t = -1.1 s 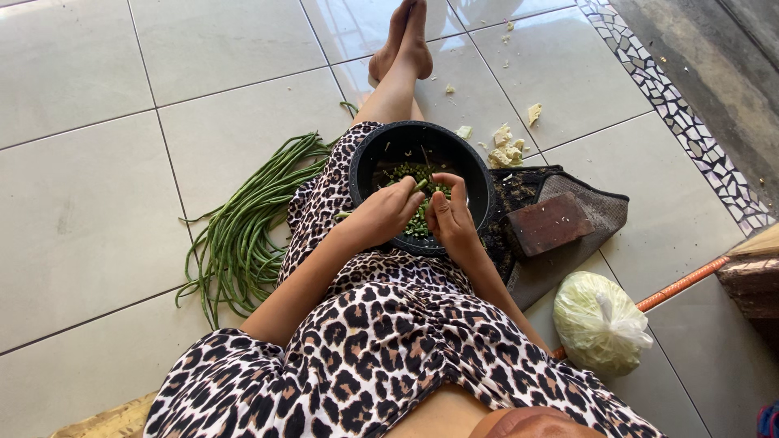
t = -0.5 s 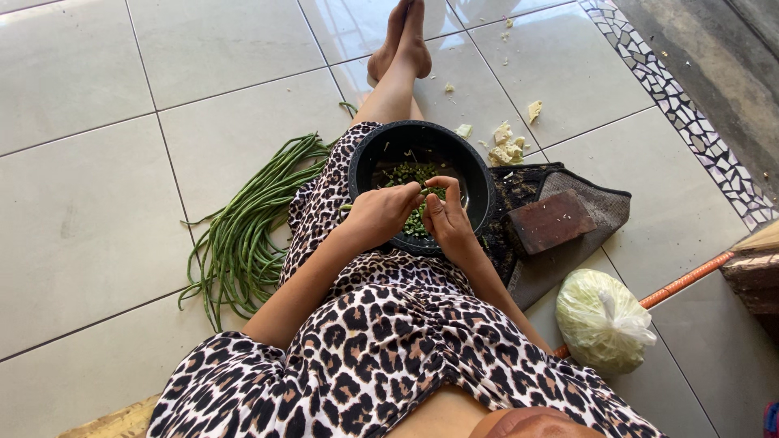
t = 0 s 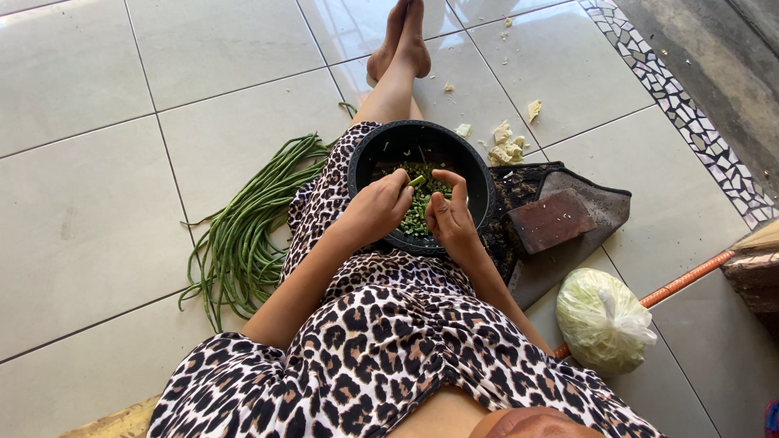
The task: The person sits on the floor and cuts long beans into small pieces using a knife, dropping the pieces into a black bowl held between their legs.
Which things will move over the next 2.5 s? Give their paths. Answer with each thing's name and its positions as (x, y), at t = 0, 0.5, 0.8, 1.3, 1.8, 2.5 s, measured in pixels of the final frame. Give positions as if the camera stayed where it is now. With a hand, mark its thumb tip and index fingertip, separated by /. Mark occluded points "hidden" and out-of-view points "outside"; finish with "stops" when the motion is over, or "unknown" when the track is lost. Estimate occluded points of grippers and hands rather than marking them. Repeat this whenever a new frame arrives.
left hand: (411, 189)/(402, 191) (425, 205)/(418, 203) (422, 196)/(413, 199) (421, 195)/(413, 196) (415, 193)/(408, 196) (423, 194)/(416, 201)

